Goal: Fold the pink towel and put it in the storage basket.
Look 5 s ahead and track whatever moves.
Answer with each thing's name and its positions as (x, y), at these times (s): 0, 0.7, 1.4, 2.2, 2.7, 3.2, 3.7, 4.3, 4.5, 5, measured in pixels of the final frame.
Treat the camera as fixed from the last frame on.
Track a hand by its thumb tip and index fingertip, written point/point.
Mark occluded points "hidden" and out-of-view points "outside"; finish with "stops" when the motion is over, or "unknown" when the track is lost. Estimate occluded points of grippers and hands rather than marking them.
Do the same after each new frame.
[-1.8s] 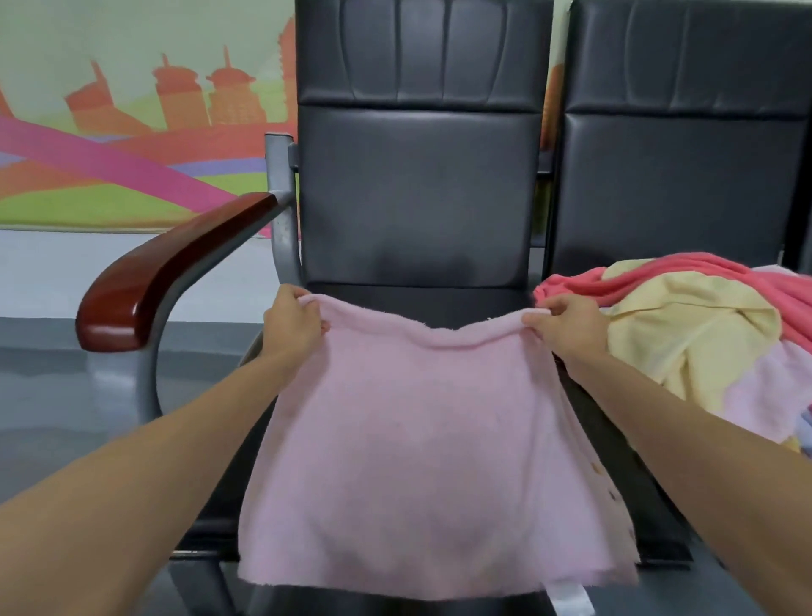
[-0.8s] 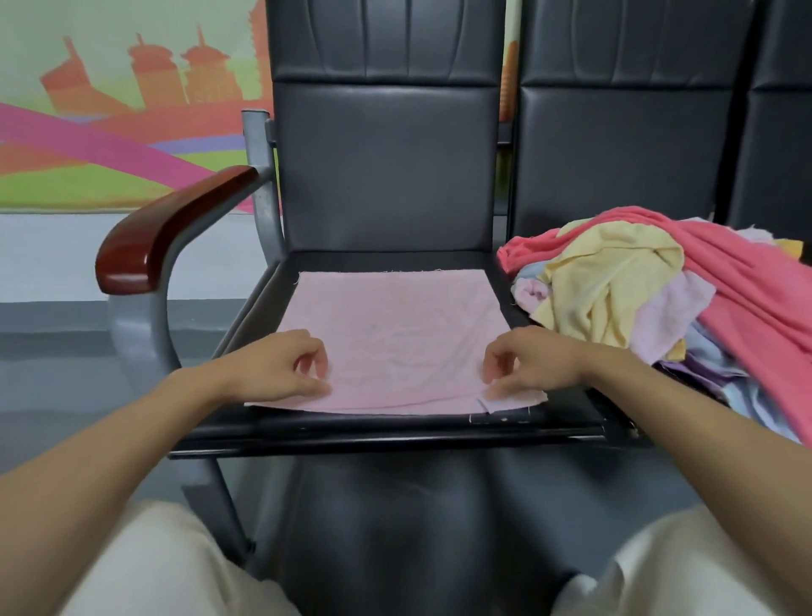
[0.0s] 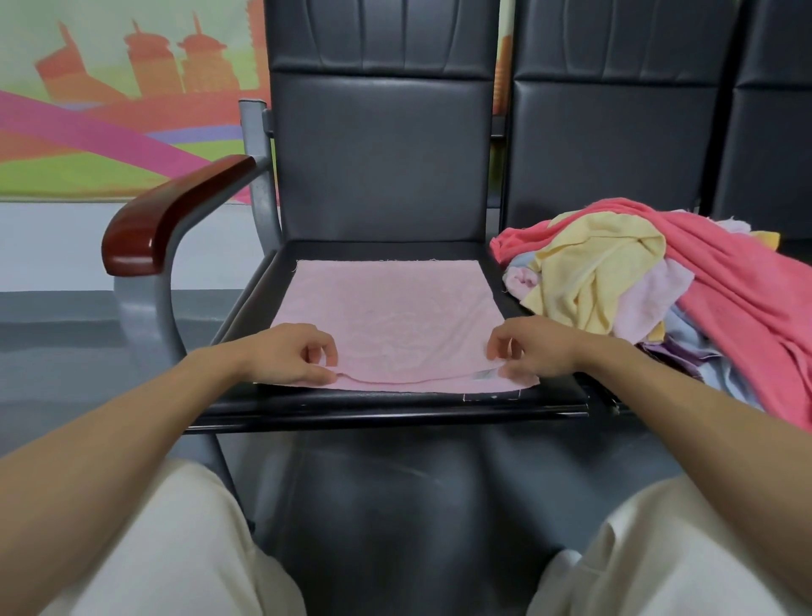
pink striped towel: (391, 324) (392, 325) (392, 315) (407, 356) (405, 335) (397, 342) (387, 340) (466, 344) (463, 353) (451, 346)
left hand: (338, 380)/(334, 370) (318, 384)/(322, 367) (306, 336)/(296, 350) (286, 313)/(291, 326) (305, 261)/(308, 271) (315, 311)/(269, 299) (318, 294)/(318, 305) (482, 272)/(480, 262) (511, 318)/(498, 307) (422, 325)/(425, 333)
right hand: (499, 367)/(492, 359) (493, 394)/(495, 376) (520, 329)/(525, 342) (513, 327)/(532, 347) (495, 281)/(494, 289) (435, 296)/(434, 289) (414, 327)/(408, 312) (545, 306)/(533, 307) (542, 311)/(532, 313) (481, 327)/(492, 339)

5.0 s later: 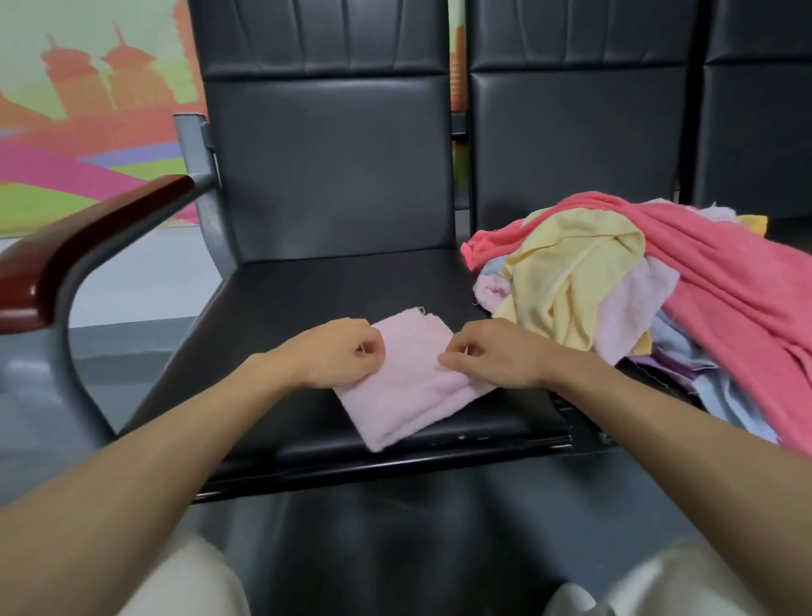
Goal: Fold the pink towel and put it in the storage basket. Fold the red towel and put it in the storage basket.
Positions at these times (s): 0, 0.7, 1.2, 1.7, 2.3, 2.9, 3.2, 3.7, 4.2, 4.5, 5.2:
pink striped towel: (410, 378) (375, 380) (362, 384) (368, 369) (376, 373) (217, 349) outside outside outside outside hidden
left hand: (376, 356)/(380, 365) (335, 353)/(352, 337) (323, 428)/(338, 384) (332, 318)/(322, 317) (344, 364)/(322, 378) (201, 315)/(211, 296) outside outside outside outside (475, 297)/(480, 302)
right hand: (442, 354)/(457, 365) (417, 341)/(407, 328) (414, 454)/(400, 386) (417, 343)/(421, 347) (409, 357)/(432, 361) (306, 363)/(310, 328) outside/(24, 425) outside outside outside (556, 316)/(549, 327)

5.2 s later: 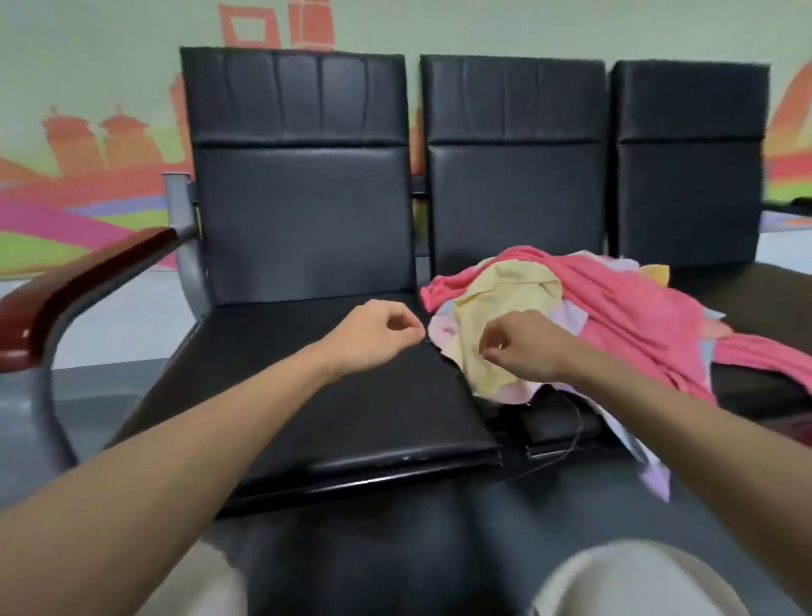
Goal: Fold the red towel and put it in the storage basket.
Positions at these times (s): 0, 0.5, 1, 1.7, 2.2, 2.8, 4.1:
red towel: (571, 273) (603, 282) (478, 341) (312, 450) (320, 441) (327, 436) (319, 454)
left hand: (421, 332)/(426, 336) (526, 333)/(528, 317) (390, 270)/(407, 277) (273, 416)/(260, 411) (322, 387)/(313, 378) (249, 355)/(255, 355) (167, 374)/(185, 331)
right hand: (489, 347)/(485, 357) (615, 303)/(621, 316) (402, 285)/(410, 301) (361, 368)/(393, 384) (362, 396)/(367, 398) (406, 342)/(408, 346) (441, 302)/(429, 277)

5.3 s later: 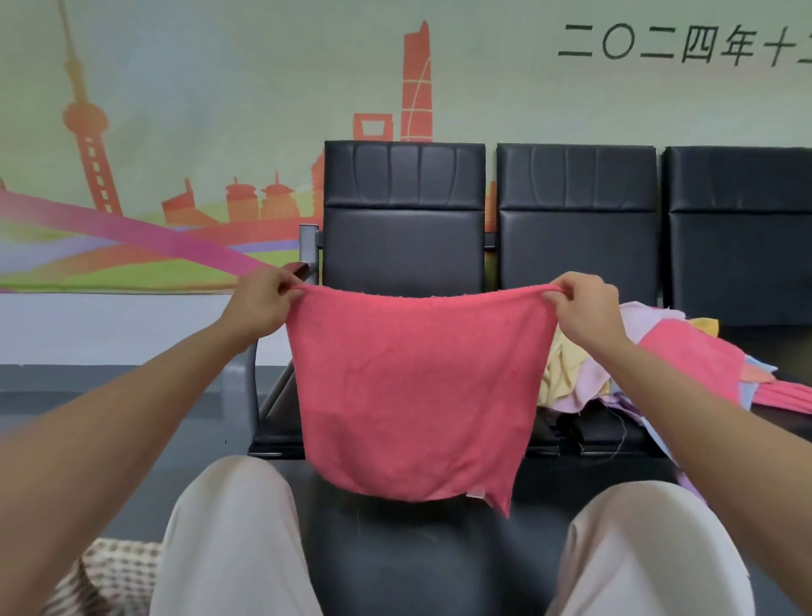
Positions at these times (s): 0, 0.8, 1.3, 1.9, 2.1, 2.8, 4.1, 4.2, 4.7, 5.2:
red towel: (416, 391) (410, 412) (411, 426) (410, 392) (411, 390) (409, 378) (405, 382) (405, 383) stops
left hand: (297, 286)/(304, 286) (308, 326)/(317, 330) (334, 336)/(338, 332) (382, 397)/(376, 394) (386, 455)/(372, 426) (365, 398)/(363, 405) (320, 381)/(323, 385) (324, 389)/(323, 391) (323, 374)/(322, 385) (322, 344)/(326, 347)
right hand: (549, 290)/(546, 296) (509, 322)/(501, 326) (473, 328)/(470, 337) (451, 392)/(455, 389) (473, 454)/(471, 420) (488, 408)/(479, 412) (486, 392)/(510, 403) (490, 396)/(508, 404) (497, 379)/(499, 382) (476, 346)/(471, 346)

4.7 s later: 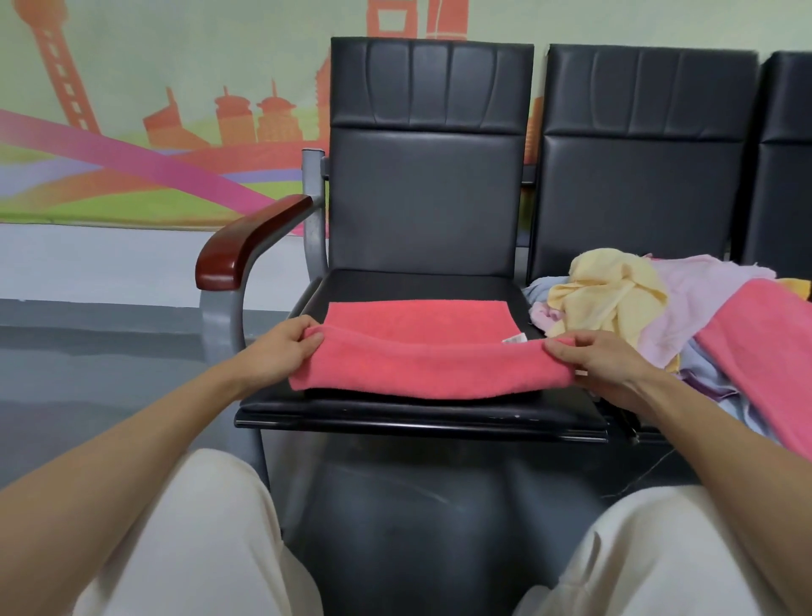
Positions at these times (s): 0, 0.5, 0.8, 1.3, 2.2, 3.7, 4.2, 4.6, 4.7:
red towel: (425, 353) (418, 345) (414, 337) (402, 334) (445, 341) (445, 361) (435, 350) (443, 344) (443, 342)
left hand: (322, 332)/(320, 346) (323, 293)/(328, 298) (326, 292)/(333, 295) (319, 323)/(309, 313) (398, 285)/(399, 282) (399, 408)/(407, 374) (394, 359)/(405, 351) (408, 319)/(398, 311) (413, 317)/(396, 318)
right hand: (539, 347)/(541, 352) (511, 303)/(504, 303) (488, 290)/(489, 292) (455, 321)/(451, 317) (490, 330)/(484, 327) (455, 350)/(463, 350) (481, 389)/(473, 372) (484, 347)/(479, 350) (485, 346)/(486, 352)

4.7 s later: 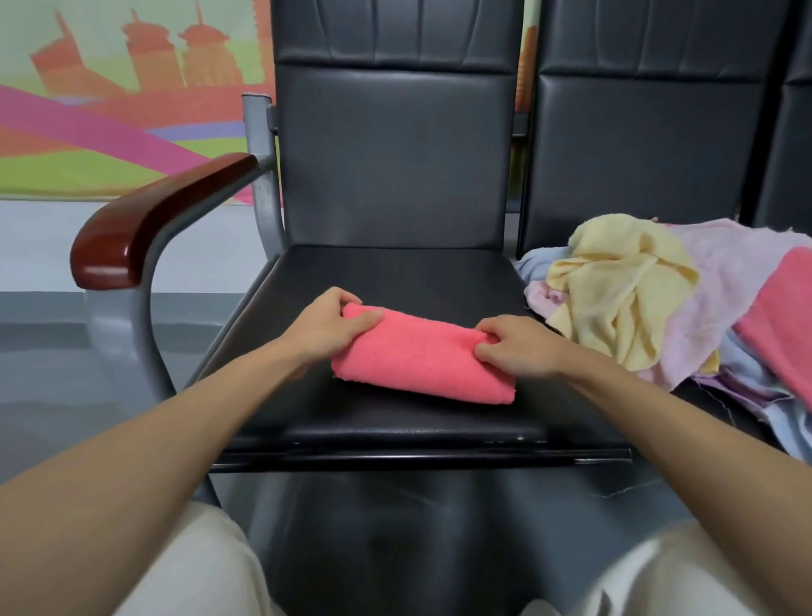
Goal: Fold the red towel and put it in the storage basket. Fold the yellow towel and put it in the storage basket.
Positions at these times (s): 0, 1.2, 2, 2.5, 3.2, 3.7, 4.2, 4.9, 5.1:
red towel: (424, 357) hidden outside outside outside hidden hidden hidden hidden
yellow towel: (624, 287) (624, 287) (624, 287) (624, 287) (624, 287) (624, 287) (628, 282) (501, 334) (464, 352)
left hand: (384, 312)/(364, 312) outside/(8, 286) outside outside (70, 510)/(94, 498) (538, 320)/(544, 320) (640, 321)/(628, 303) (440, 346)/(462, 336) (419, 363)/(435, 377)
right hand: (477, 346)/(478, 352) (193, 376)/(188, 371) outside outside (173, 492)/(180, 489) (635, 307)/(621, 313) (677, 310)/(689, 280) (552, 319)/(556, 309) (507, 330)/(519, 315)

